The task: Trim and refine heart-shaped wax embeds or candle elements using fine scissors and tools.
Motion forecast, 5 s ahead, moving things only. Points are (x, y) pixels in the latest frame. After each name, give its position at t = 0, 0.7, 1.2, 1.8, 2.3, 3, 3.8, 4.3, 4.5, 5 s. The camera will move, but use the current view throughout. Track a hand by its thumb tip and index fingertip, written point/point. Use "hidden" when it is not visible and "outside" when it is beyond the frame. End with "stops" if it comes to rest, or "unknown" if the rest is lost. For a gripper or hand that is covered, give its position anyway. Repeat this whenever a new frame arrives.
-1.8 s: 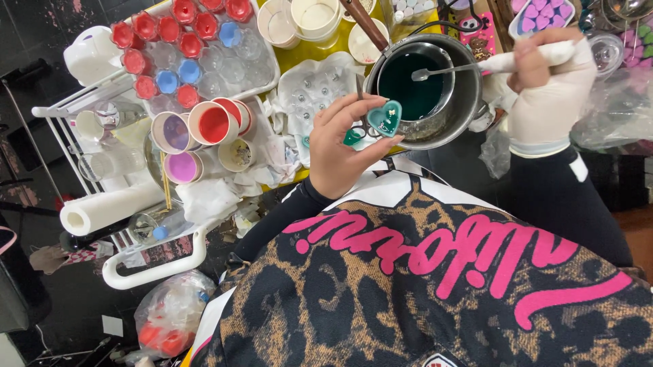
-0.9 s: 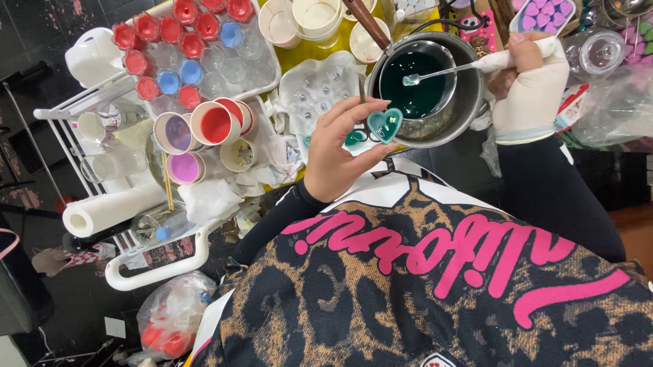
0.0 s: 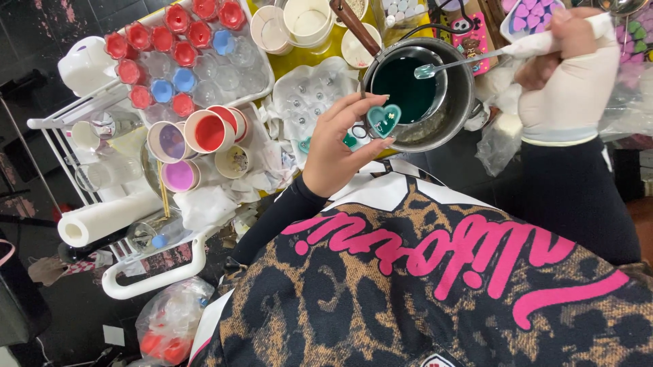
metal spatula with white wrapped handle: (507, 50) (488, 73) (481, 84) (476, 102) (477, 107) (497, 102) (496, 104) (481, 99) (482, 99) (491, 106)
left hand: (388, 144)/(383, 100) (397, 143)/(396, 97) (397, 145)/(395, 97) (395, 145)/(392, 98) (396, 145)/(393, 98) (395, 146)/(392, 99) (395, 146)/(392, 99) (394, 151)/(393, 103) stops
right hand: (562, 23)/(563, 37) (544, 36)/(544, 47) (541, 53)/(543, 69) (532, 83)/(545, 92) (533, 92)/(545, 101) (567, 84)/(561, 90) (566, 93)/(557, 98) (541, 74)/(553, 72) (543, 75)/(552, 81) (560, 92)/(562, 93)

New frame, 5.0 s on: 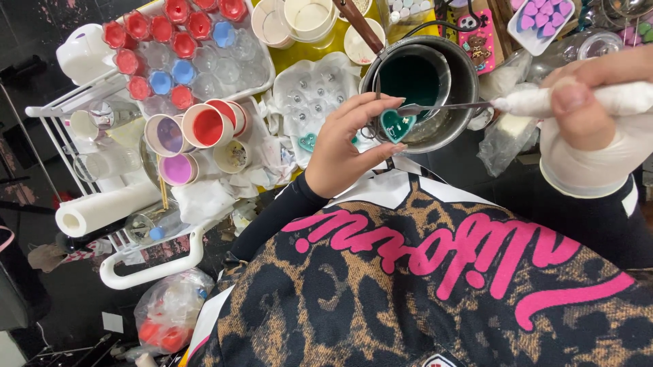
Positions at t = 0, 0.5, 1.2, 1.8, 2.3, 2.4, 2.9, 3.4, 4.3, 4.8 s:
heart-shaped mold of green wax: (397, 124) (396, 122) (389, 124) (387, 121) (393, 113) (393, 110) (396, 107) (396, 109) (397, 120) (395, 120)
metal spatula with white wrapped handle: (501, 104) (527, 102) (479, 72) (483, 67) (518, 60) (524, 59) (511, 77) (514, 73) (497, 84) (510, 89)
left hand: (399, 151)/(400, 101) (400, 148)/(398, 99) (394, 149)/(388, 102) (393, 147)/(387, 101) (396, 138)/(389, 95) (396, 138)/(389, 93) (398, 134)/(391, 90) (400, 136)/(392, 93) (400, 145)/(397, 98) (400, 144)/(395, 97)
right hand: (573, 92)/(575, 93) (596, 104)/(592, 116) (506, 54)/(516, 61) (526, 46)/(528, 52) (568, 38)/(567, 50) (582, 30)/(582, 45) (572, 41)/(571, 59) (580, 43)/(577, 55) (570, 61)/(566, 74) (585, 73)/(577, 73)

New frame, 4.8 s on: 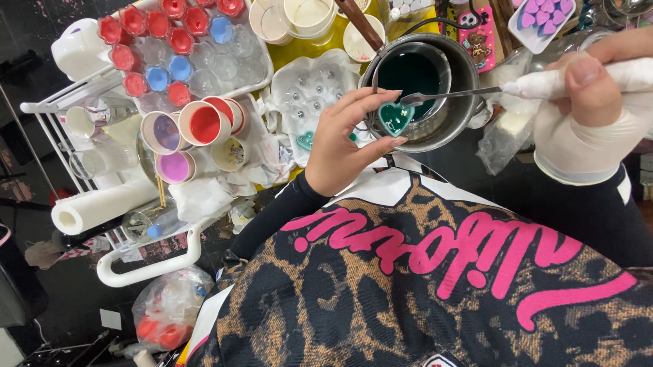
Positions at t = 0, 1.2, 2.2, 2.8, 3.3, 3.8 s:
metal spatula with white wrapped handle: (510, 88) (487, 140) (523, 107) (492, 128) (494, 126) (497, 121)
right hand: (587, 71)/(578, 71) (513, 157)/(548, 149) (592, 129)/(613, 92) (535, 139)/(557, 113) (537, 135)/(562, 101) (548, 134)/(564, 103)

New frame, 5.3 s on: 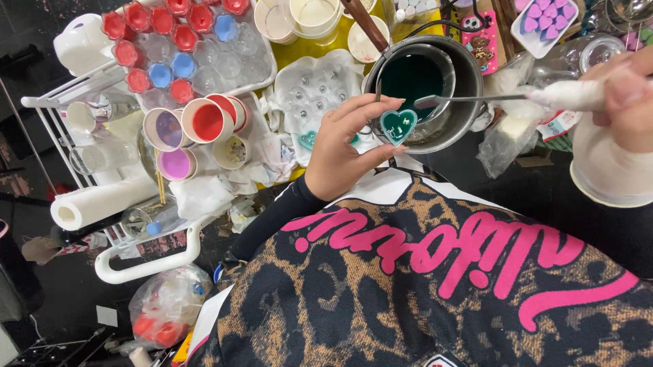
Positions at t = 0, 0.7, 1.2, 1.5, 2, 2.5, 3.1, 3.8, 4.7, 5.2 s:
heart-shaped mold of green wax: (398, 125) (394, 125) (395, 128) (399, 130) (390, 128) (367, 122) (355, 119) (354, 120) (362, 120) (366, 128)
metal spatula with white wrapped handle: (535, 97) (509, 134) (488, 150) (487, 153) (537, 96) (478, 69) (481, 50) (481, 46) (471, 42) (471, 42)
left hand: (401, 151)/(397, 106) (397, 152)/(393, 105) (396, 154)/(397, 109) (399, 156)/(400, 112) (394, 153)/(392, 110) (373, 147)/(363, 105) (361, 143)/(350, 103) (359, 144)/(350, 105) (369, 145)/(360, 104) (370, 152)/(363, 111)
right hand: (612, 88)/(607, 89) (592, 132)/(583, 132) (546, 150)/(557, 148) (533, 157)/(553, 156) (602, 105)/(596, 108) (499, 61)/(508, 64) (522, 26)/(527, 18) (531, 22)/(531, 22) (394, 171)/(389, 152) (351, 149)/(347, 110)

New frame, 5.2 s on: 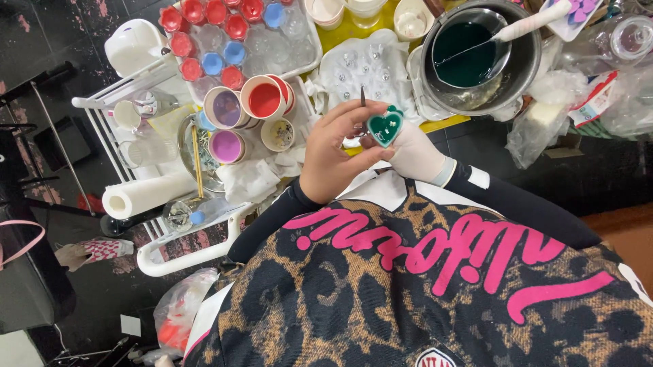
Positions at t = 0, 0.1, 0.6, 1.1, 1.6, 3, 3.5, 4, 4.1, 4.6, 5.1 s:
heart-shaped mold of green wax: (385, 128) (381, 128) (369, 124) (347, 123) (354, 119) (408, 116) stops
small metal scissors: (363, 112) (362, 113) (392, 91) (445, 109) (451, 116) (477, 120) (475, 119) (421, 132) (400, 134) (379, 137) (445, 139)
left hand: (389, 153)/(382, 111) (388, 151)/(381, 109) (377, 151)/(370, 107) (364, 145)/(352, 109) (359, 136)/(351, 109) (369, 134)/(363, 114) (368, 138)/(359, 114) (372, 149)/(378, 134) (376, 154)/(385, 135) (374, 136)/(381, 135) (316, 155)/(309, 146)
right hand: (369, 149)/(364, 110) (371, 147)/(364, 110) (397, 121)/(389, 124) (446, 135)/(435, 136) (449, 144)/(441, 148) (469, 151)/(455, 152) (466, 151)/(454, 152) (424, 150)/(413, 155) (408, 153)/(402, 158) (399, 160)/(392, 150) (458, 160)/(462, 145)

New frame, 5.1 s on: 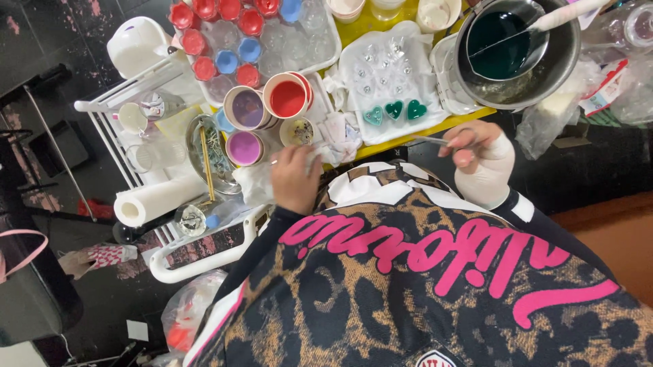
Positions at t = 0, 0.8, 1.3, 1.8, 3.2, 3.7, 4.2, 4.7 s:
small metal scissors: (441, 142) (463, 159) (470, 198) (442, 194) (409, 193) (410, 192) (404, 183) (403, 187)
paper cup of small decorations: (298, 133) (327, 162) (384, 167) (383, 189) (384, 189) (383, 188) (382, 186) (380, 180)
left hand: (318, 157)/(310, 148) (338, 181)/(335, 179) (385, 189)/(373, 154) (392, 219)/(369, 176) (399, 214)/(374, 177) (399, 214)/(374, 176) (396, 208)/(371, 172) (400, 196)/(372, 165)
right hand: (458, 160)/(462, 144) (490, 172)/(486, 156) (513, 237)/(496, 201) (465, 236)/(471, 198) (423, 233)/(428, 192) (423, 234)/(431, 192) (415, 207)/(424, 187) (432, 236)/(436, 184)

